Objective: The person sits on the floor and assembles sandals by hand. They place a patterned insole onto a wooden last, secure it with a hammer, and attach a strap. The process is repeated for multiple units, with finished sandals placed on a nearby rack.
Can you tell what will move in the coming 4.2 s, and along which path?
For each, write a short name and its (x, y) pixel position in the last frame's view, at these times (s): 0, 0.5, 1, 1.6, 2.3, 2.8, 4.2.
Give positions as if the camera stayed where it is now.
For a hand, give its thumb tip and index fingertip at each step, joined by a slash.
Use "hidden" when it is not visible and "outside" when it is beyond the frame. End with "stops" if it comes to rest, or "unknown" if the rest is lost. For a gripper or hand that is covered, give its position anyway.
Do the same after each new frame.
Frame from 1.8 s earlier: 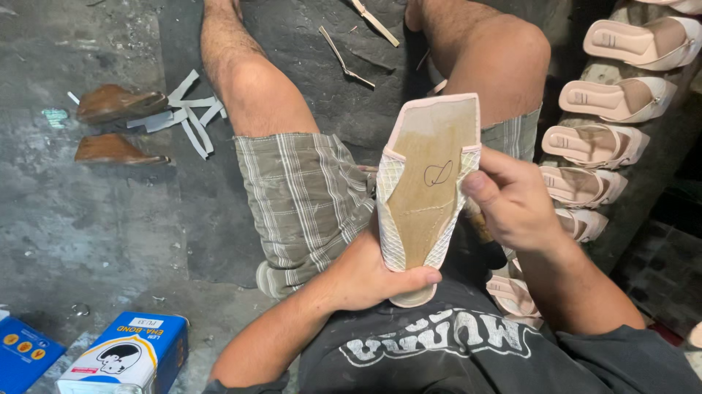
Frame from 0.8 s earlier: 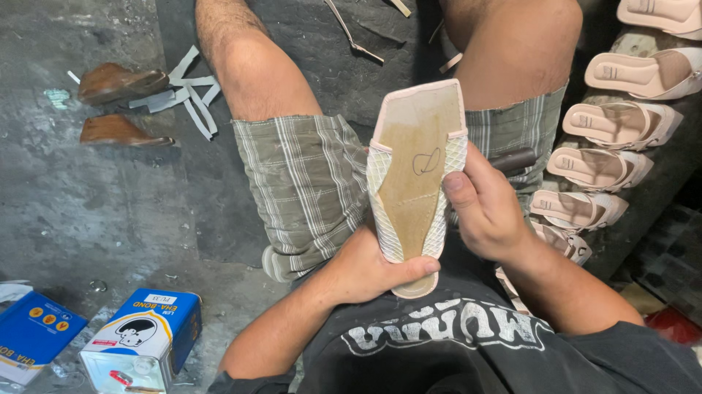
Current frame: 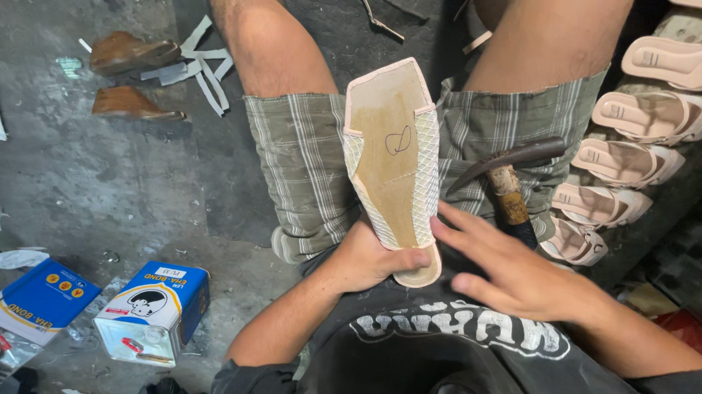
pink sandal with white mesh upper: (395, 172) (470, 203) (458, 199) (459, 184) (484, 136) (401, 97) (380, 101)
brown wooden shoe last: hidden (399, 187) (389, 198) (405, 265) (456, 190) (321, 72) (299, 74)
cobbler's hammer: (506, 186) (506, 186) (506, 186) (506, 186) (486, 193) (541, 210) (490, 163)
left hand: (425, 259)/(423, 217) (420, 207)/(436, 152) (438, 204)/(441, 143) (448, 219)/(432, 126) (353, 184)/(334, 127) (310, 89)/(295, 71) (304, 81)/(290, 68)
right hand: (445, 281)/(427, 217) (478, 187)/(452, 143) (466, 176)/(448, 141) (462, 153)/(444, 126) (489, 198)/(525, 133) (540, 230)/(546, 179) (457, 171)/(431, 155)

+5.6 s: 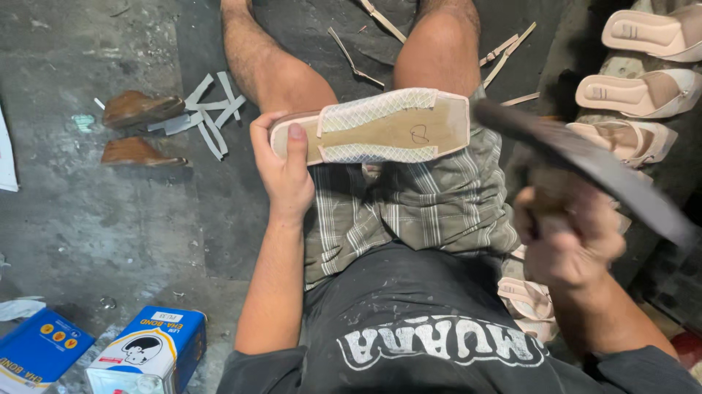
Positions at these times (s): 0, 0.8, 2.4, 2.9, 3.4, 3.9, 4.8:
pink sandal with white mesh upper: (373, 129) (376, 127) (382, 162) (236, 121) (255, 113) (382, 153) (393, 181)
brown wooden shoe last: (307, 115) (304, 113) (389, 211) (252, 151) (273, 134) (386, 188) (398, 228)
cobbler's hammer: (570, 181) (593, 160) (463, 196) stops
pink buckle strap: (353, 68) (353, 68) (353, 68) (353, 68) (367, 81) (566, 33) (393, 198)
left hand: (296, 127)/(286, 116) (299, 134)/(288, 120) (332, 180)/(409, 190) (174, 148)/(267, 122) (212, 127)/(312, 122) (375, 208)/(371, 138) (382, 192)/(379, 161)
right hand: (525, 215)/(532, 180) (515, 197)/(527, 148) (486, 103)/(487, 81) unknown

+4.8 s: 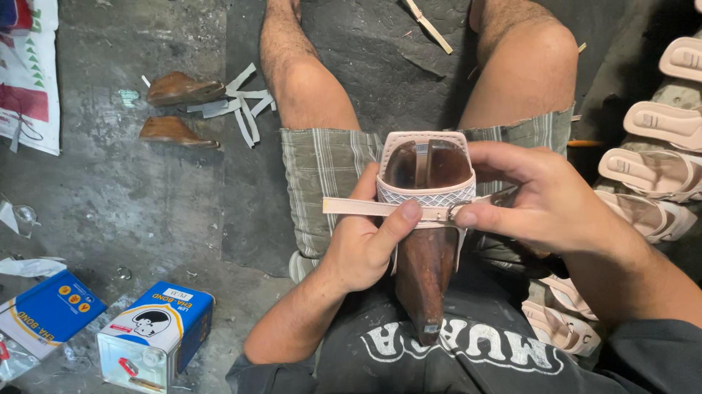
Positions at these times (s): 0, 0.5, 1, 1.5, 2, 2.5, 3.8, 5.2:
pink sandal with white mesh upper: (426, 197) (438, 226) (440, 246) (406, 205) (399, 252) (382, 264) (381, 153) (429, 184)
brown wooden shoe last: (426, 246) (438, 272) (445, 292) (403, 252) (406, 290) hidden (378, 189) (428, 220)
pink buckle strap: (422, 213) (440, 225) (436, 244) (409, 217) (412, 280) (402, 267) (350, 153) (433, 179)
pink buckle strap: (572, 118) (572, 118) (572, 118) (572, 118) (572, 118) hidden (537, 135) (419, 242)
left hand: (414, 209)/(413, 175) (387, 198)/(399, 200) (433, 200)/(498, 226) (415, 234)/(407, 166) (405, 286)/(404, 230) (376, 278)/(370, 287) (352, 191)/(395, 193) (408, 258)/(411, 193)
right hand: (466, 224)/(455, 157) (500, 222)/(487, 177) (475, 247)/(462, 198) (459, 224)/(452, 187) (454, 250)/(454, 232) (424, 273)/(402, 256) (558, 113)/(554, 117) (479, 237)/(470, 234)

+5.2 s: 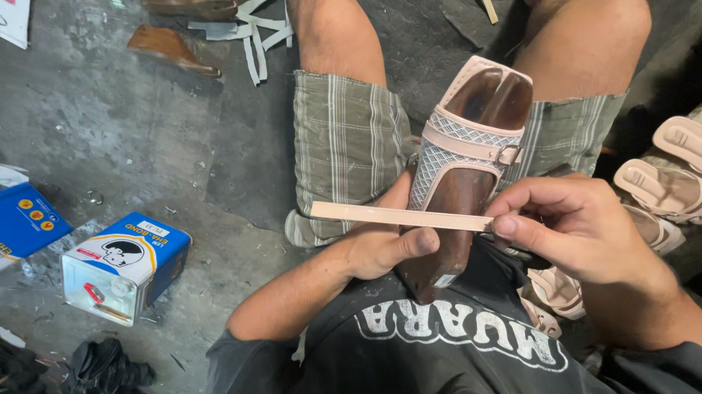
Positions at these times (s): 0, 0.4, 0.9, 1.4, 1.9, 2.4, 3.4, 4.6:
pink sandal with white mesh upper: (466, 153) (413, 164) (394, 191) (356, 230) (345, 291) (453, 187) (575, 263) (456, 93)
brown wooden shoe last: (458, 195) (405, 198) (378, 215) (292, 198) (379, 212) (448, 223) (469, 311) (386, 61)
cobbler's hammer: (554, 175) (554, 175) (554, 175) (554, 175) (554, 175) (554, 175) (554, 175) (491, 147)
pink buckle strap: (472, 148) (419, 156) (389, 176) (392, 245) (417, 276) (471, 187) (602, 249) (508, 79)
pink buckle strap: (439, 220) (411, 226) (396, 238) (440, 248) (372, 206) (432, 250) (490, 288) (442, 70)
left hand: (435, 235)/(437, 164) (373, 208)/(406, 180) (347, 217)/(407, 200) (346, 238)/(416, 224) (377, 246)/(418, 246) (452, 237)/(459, 209) (472, 265)/(487, 238) (392, 81)/(363, 58)
right hand: (508, 222)/(496, 218) (474, 229)/(467, 224) (455, 232)/(444, 230) (453, 256)/(449, 242) (447, 311)/(444, 253) (540, 224)/(504, 138) (655, 192)/(635, 176) (497, 185)/(493, 172)

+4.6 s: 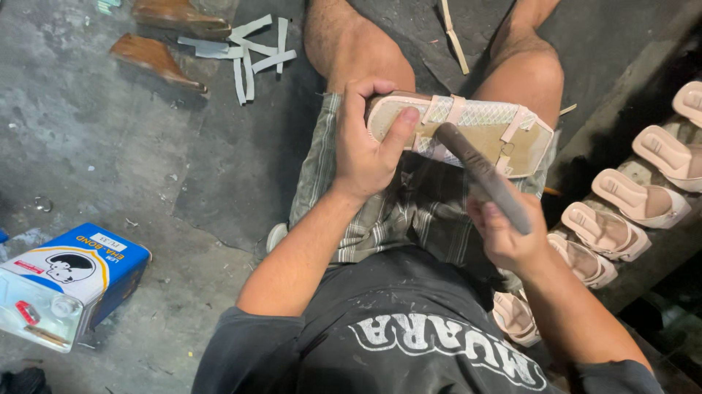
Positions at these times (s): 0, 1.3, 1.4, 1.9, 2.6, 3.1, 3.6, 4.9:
pink sandal with white mesh upper: (461, 134) (454, 131) (456, 122) (463, 123) (475, 173) (475, 173) (475, 173) (462, 141)
brown wooden shoe last: (404, 95) (399, 92) (399, 85) (407, 79) (409, 143) (409, 143) (409, 143) (394, 103)
cobbler's hammer: (488, 186) (546, 184) (622, 237) (523, 216) (582, 197) (611, 250) (603, 206) (593, 284)
pink buckle strap: (512, 129) (503, 159) (513, 116) (514, 119) hidden hidden hidden (531, 132)
pink buckle strap: (454, 112) (444, 111) (443, 104) (453, 102) (468, 158) (468, 158) (468, 158) (451, 120)
flat grey strip: (273, 60) (273, 60) (273, 60) (273, 60) (273, 60) (284, 86) (282, 92) (476, 152)
flat grey strip: (258, 47) (258, 47) (258, 47) (258, 47) (258, 47) (258, 47) (271, 67) (408, 33)
left hand: (409, 113)/(384, 89) (396, 110)/(374, 85) (396, 106)/(373, 81) (402, 100)/(379, 76) (353, 122)/(345, 103) (284, 102)/(281, 100) (284, 130)/(279, 92) (424, 140)/(375, 94)
right hand: (488, 220)/(484, 208) (567, 223)/(524, 223) (625, 254)/(559, 229) (535, 242)/(504, 250) (614, 240)/(553, 218) (581, 242)/(574, 264) (541, 221)/(551, 215) (580, 280)/(530, 236)

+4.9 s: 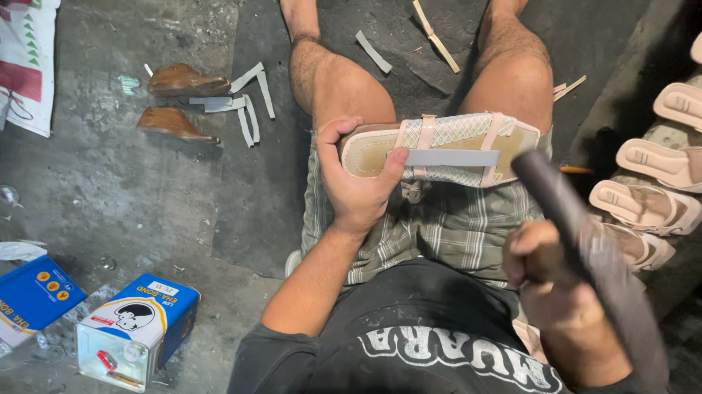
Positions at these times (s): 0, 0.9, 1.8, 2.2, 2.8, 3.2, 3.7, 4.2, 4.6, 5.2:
pink sandal with white mesh upper: (441, 148) (437, 148) (446, 138) (477, 140) (528, 142) (583, 145) (609, 154) outside outside outside
brown wooden shoe last: (373, 128) (365, 127) (386, 128) (400, 129) (429, 197) (447, 241) stops
cobbler's hammer: (570, 257) (533, 243) (526, 272) (578, 312) stops
pink buckle strap: (493, 131) (492, 132) hidden hidden hidden (631, 101) (659, 124) (680, 342) outside outside
pink buckle strap: (426, 132) (422, 132) hidden hidden hidden (551, 202) (554, 206) outside outside outside
flat grey strip: (448, 158) (440, 156) (422, 126) hidden hidden hidden hidden hidden hidden hidden
left hand: (403, 154)/(354, 125) (394, 153)/(349, 124) (421, 172)/(455, 95) unknown
right hand: (555, 256)/(511, 223) (515, 243)/(495, 238) (527, 263)/(535, 237) (466, 235)/(472, 190) (467, 282)/(459, 236) (497, 260)/(489, 228) (521, 256)/(514, 225) outside (591, 389)/(589, 376) outside

